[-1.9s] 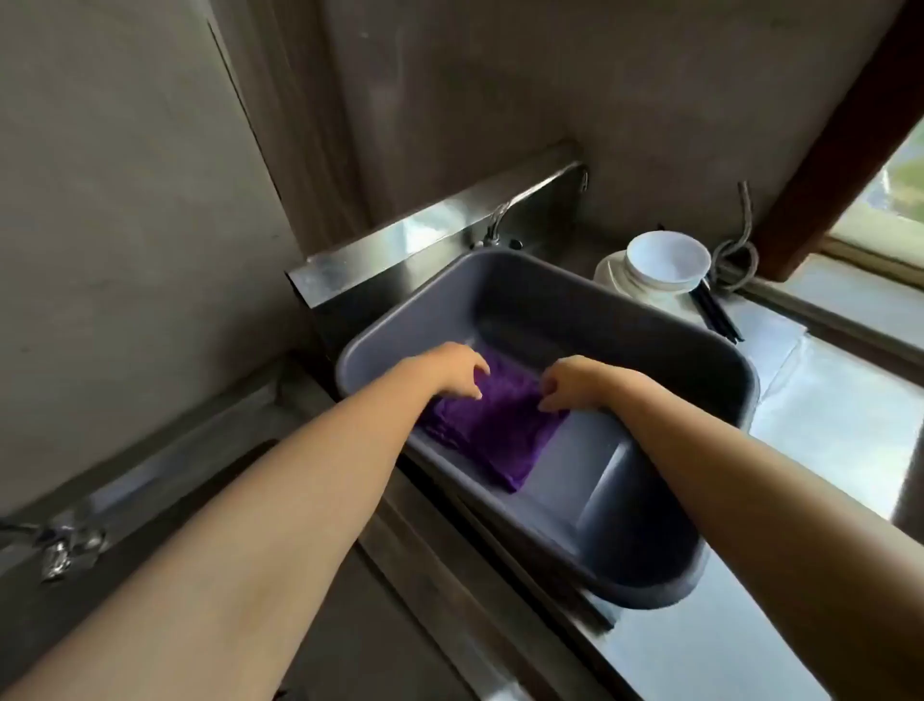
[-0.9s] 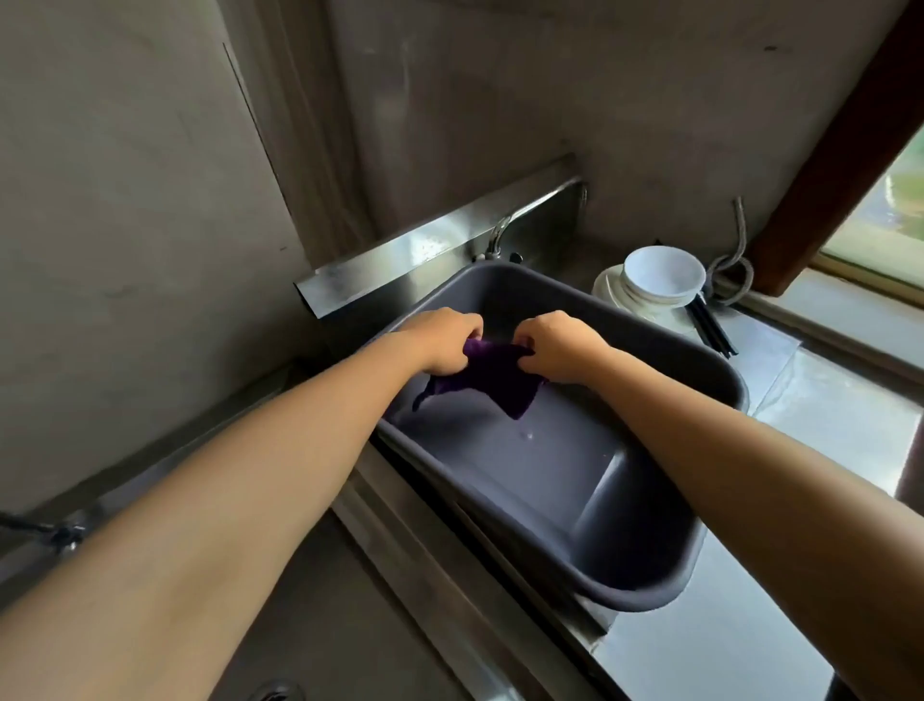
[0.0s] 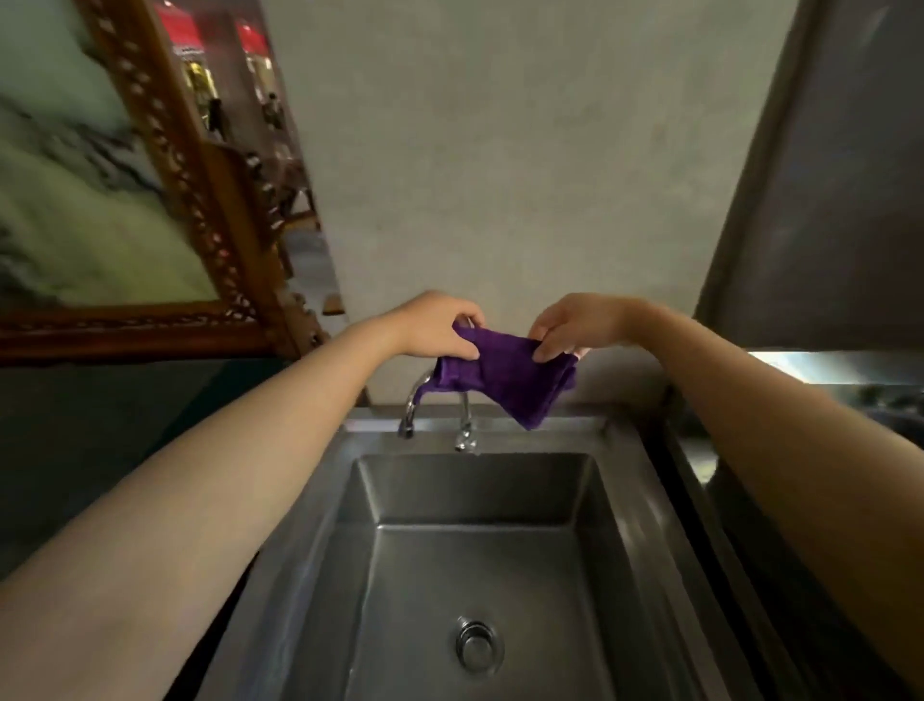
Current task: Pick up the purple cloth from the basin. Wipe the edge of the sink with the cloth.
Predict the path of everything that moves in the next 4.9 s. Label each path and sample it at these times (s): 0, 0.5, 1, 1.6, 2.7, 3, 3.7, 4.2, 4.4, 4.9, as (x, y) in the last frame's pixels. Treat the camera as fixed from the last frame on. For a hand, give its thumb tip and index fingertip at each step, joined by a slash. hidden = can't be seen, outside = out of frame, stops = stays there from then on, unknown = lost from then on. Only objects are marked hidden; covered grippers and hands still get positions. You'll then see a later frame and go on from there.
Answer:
purple cloth: (504, 371) (289, 476) (308, 529) (316, 499) (340, 469) (353, 457) (417, 452) (406, 447) (379, 449) (426, 429)
left hand: (478, 355)/(483, 335) (264, 475)/(274, 453) (288, 527)/(292, 516) (302, 495)/(295, 483) (323, 499)/(303, 482) (322, 500)/(304, 484) (346, 457)/(329, 434) stops
right hand: (538, 357)/(531, 357) (311, 448)/(318, 446) (329, 506)/(329, 503) (308, 506)/(333, 480) (345, 463)/(335, 436) (356, 455)/(353, 430) (427, 455)/(431, 427) (387, 445)/(418, 423) (363, 455)/(383, 427) (427, 429)/(445, 413)

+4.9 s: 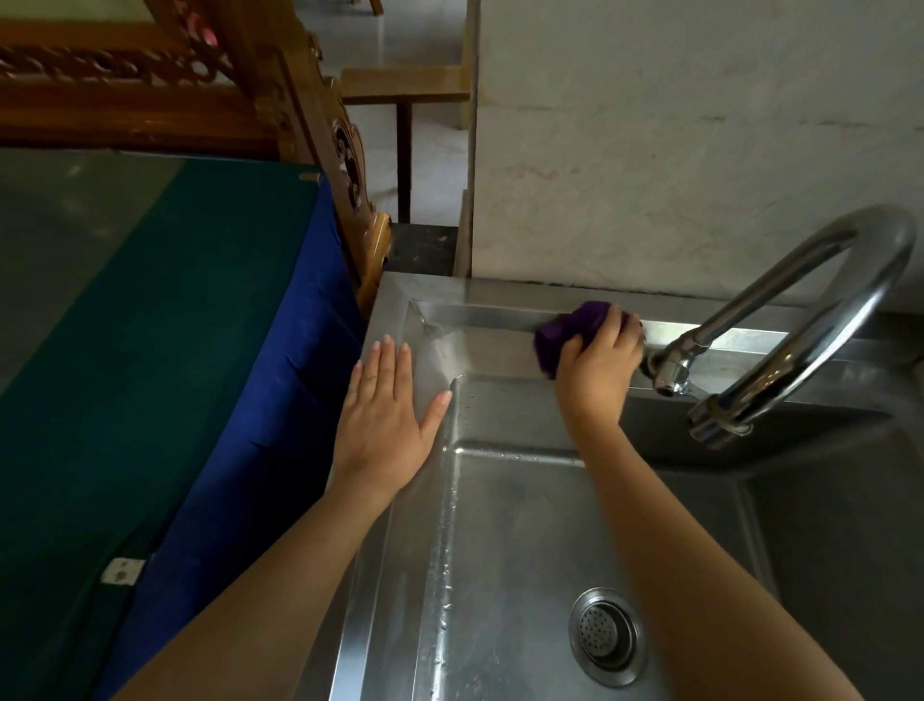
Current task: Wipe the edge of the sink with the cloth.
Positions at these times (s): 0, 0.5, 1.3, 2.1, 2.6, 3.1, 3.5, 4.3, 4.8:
purple cloth: (576, 337) (455, 358) (415, 362) (379, 482) outside outside outside outside outside
left hand: (443, 391)/(397, 338) (442, 393)/(394, 336) (407, 479)/(359, 430) (367, 695)/(324, 607) outside outside outside outside outside
right hand: (582, 339)/(616, 310) (449, 355)/(457, 312) (404, 347)/(412, 301) (366, 478)/(389, 422) outside/(343, 654) outside outside outside outside

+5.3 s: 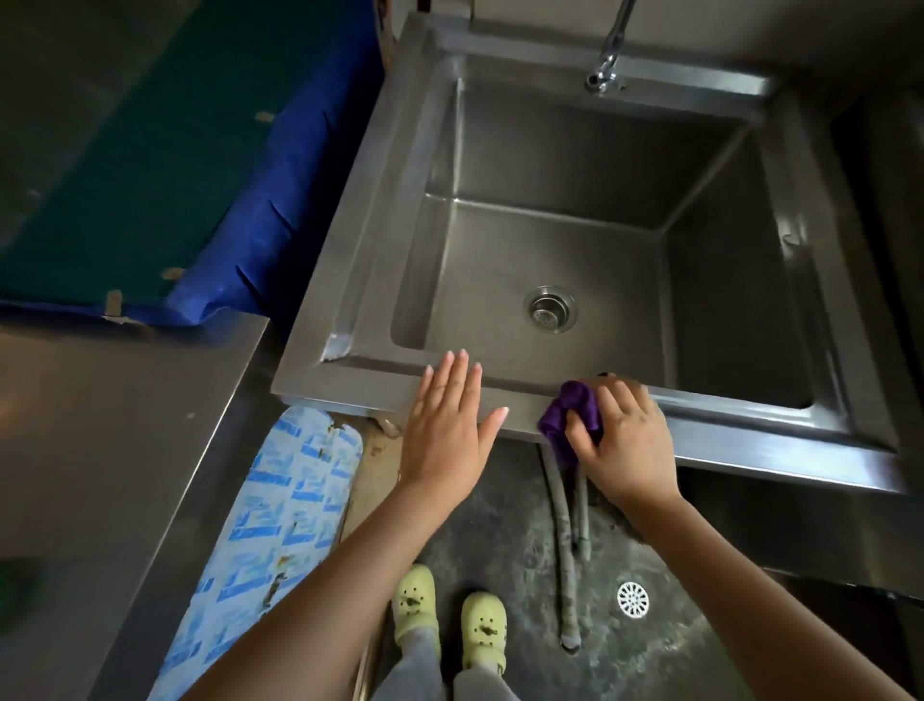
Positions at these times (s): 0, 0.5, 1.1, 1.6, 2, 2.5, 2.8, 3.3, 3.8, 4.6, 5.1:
purple cloth: (573, 418) (596, 417) (693, 423) (608, 422) (788, 434) (665, 415) (557, 397) (616, 409) (771, 431) (838, 402) (827, 313)
left hand: (501, 395)/(467, 374) (532, 391)/(513, 368) (530, 394)/(513, 375) (565, 396)/(548, 355) (672, 417)/(654, 368) (603, 395)/(585, 356) (544, 371)/(538, 353) (623, 412)/(629, 377) (773, 428)/(782, 409) (844, 396)/(855, 380) (828, 310)/(827, 300)
right hand: (573, 413)/(585, 404) (601, 408)/(618, 404) (700, 414)/(716, 426) (607, 420)/(620, 403) (798, 422)/(810, 438) (674, 400)/(688, 419) (558, 387)/(575, 402) (733, 415)/(758, 417) (855, 452)/(861, 435) (876, 411)/(908, 383) (848, 320)/(874, 302)

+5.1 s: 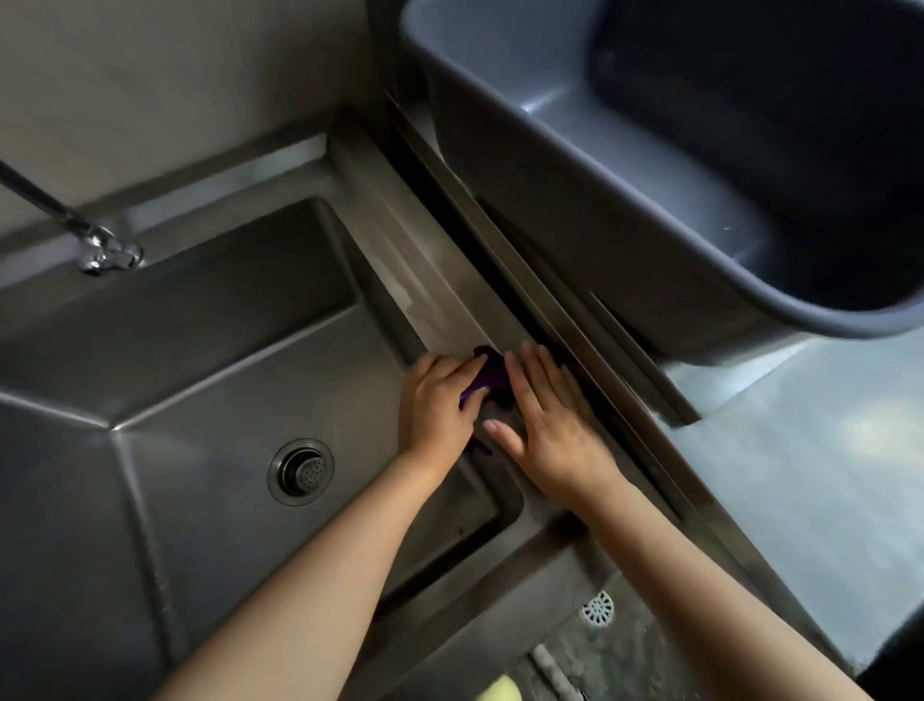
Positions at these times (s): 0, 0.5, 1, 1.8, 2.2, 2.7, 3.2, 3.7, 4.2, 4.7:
purple cloth: (487, 382) (438, 313) (398, 260) (358, 202) (344, 181) (322, 169) (307, 171) (296, 182) (211, 212) (305, 207)
left hand: (481, 385)/(482, 362) (436, 315)/(439, 295) (396, 256)/(400, 243) (355, 200)/(358, 193) (338, 177)/(342, 172) (326, 171)/(328, 159) (300, 205)/(282, 165) (221, 271)/(169, 238) (227, 264)/(169, 235) (254, 222)/(227, 191)
right hand: (486, 418)/(510, 353) (451, 323)/(456, 281) (407, 265)/(418, 229) (363, 202)/(368, 165) (350, 180)/(353, 147) (333, 175)/(326, 144) (289, 188)/(323, 148) (291, 175)/(307, 157) (202, 224)/(210, 207) (297, 186)/(317, 173)

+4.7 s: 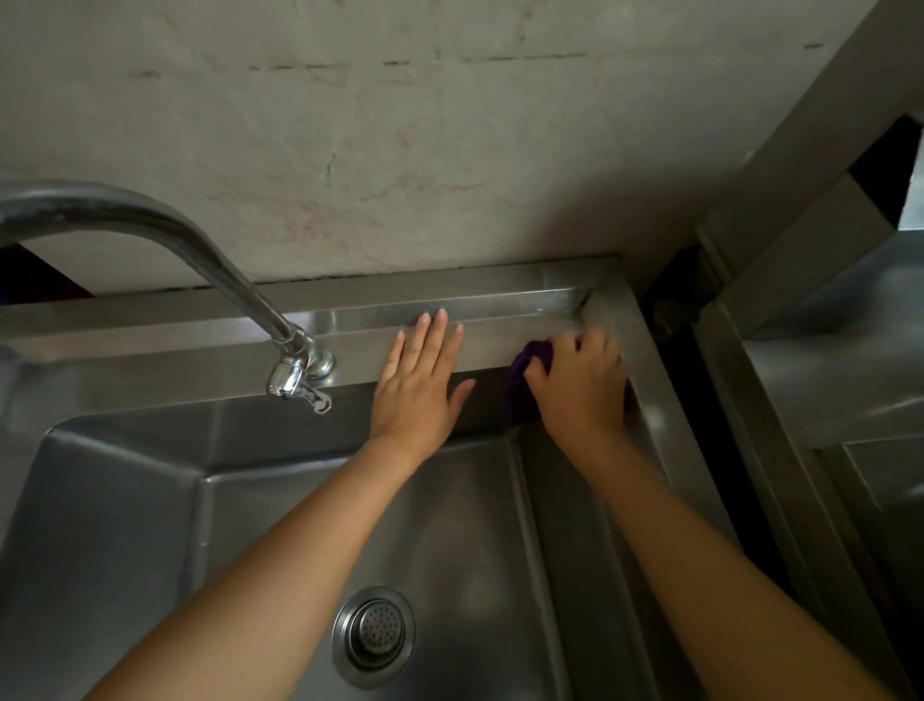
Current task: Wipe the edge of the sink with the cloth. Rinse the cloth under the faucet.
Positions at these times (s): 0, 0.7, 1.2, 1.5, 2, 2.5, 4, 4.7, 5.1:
purple cloth: (534, 377) (546, 353) (579, 439) (552, 369) (542, 368) (487, 360) (382, 393) (257, 499) (251, 492)
small chrome faucet handle: (315, 399) (315, 399) (315, 399) (315, 399) (315, 399) (315, 399) (315, 399) (315, 399) (283, 392)
left hand: (471, 378)/(451, 320) (470, 382)/(449, 327) (471, 381)/(452, 320) (471, 380)/(452, 319) (468, 379)/(449, 317) (444, 403)/(430, 338) (274, 433)/(224, 366) (251, 468)/(262, 473) (191, 438)/(255, 445)
right hand: (540, 354)/(565, 340) (543, 366)/(560, 342) (567, 492)/(578, 438) (548, 394)/(555, 355) (545, 370)/(549, 342) (487, 364)/(487, 335) (377, 411)/(378, 363) (301, 353)/(308, 378) (258, 359)/(272, 386)

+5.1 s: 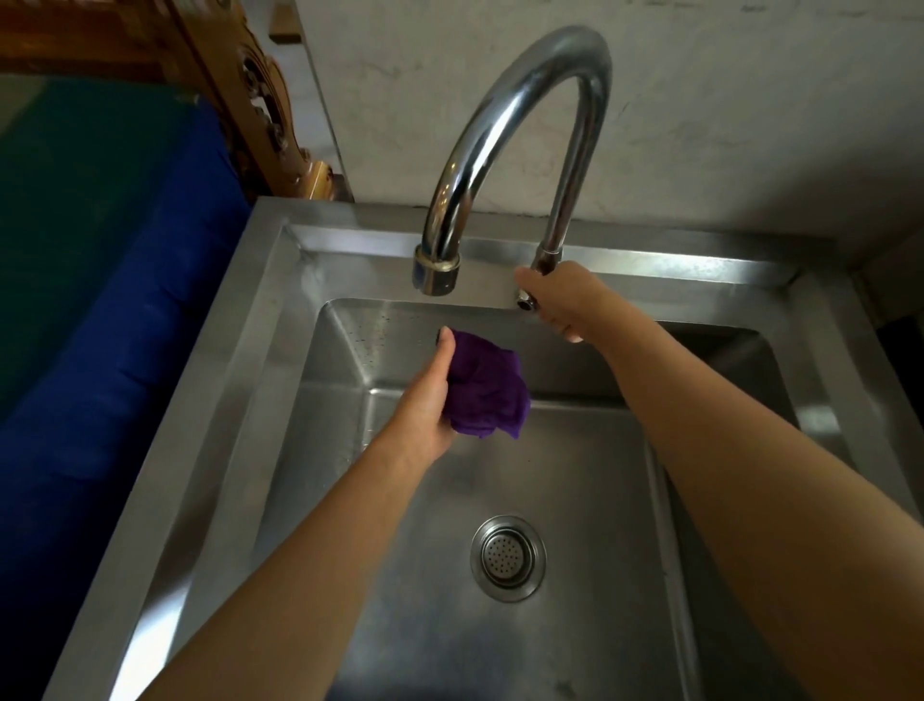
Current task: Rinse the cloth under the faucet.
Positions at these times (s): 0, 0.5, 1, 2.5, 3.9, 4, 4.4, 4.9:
purple cloth: (484, 386) (461, 388) (454, 395) (453, 403) (433, 401) (434, 407) (461, 399) (463, 404)
small chrome faucet handle: (537, 302) (535, 304) (532, 303) (560, 307) stops
left hand: (453, 327)/(483, 349) (421, 336)/(454, 349) (414, 346)/(460, 361) (411, 337)/(420, 327) (417, 356)/(443, 365) (421, 354)/(457, 379) (433, 340)/(452, 375) (454, 334)/(475, 371)
right hand: (519, 270)/(535, 293) (523, 278)/(529, 292) (522, 277)/(527, 294) (477, 373)/(471, 349) (419, 363)/(433, 373) (409, 339)/(431, 363) (478, 336)/(468, 344) (473, 326)/(463, 354)

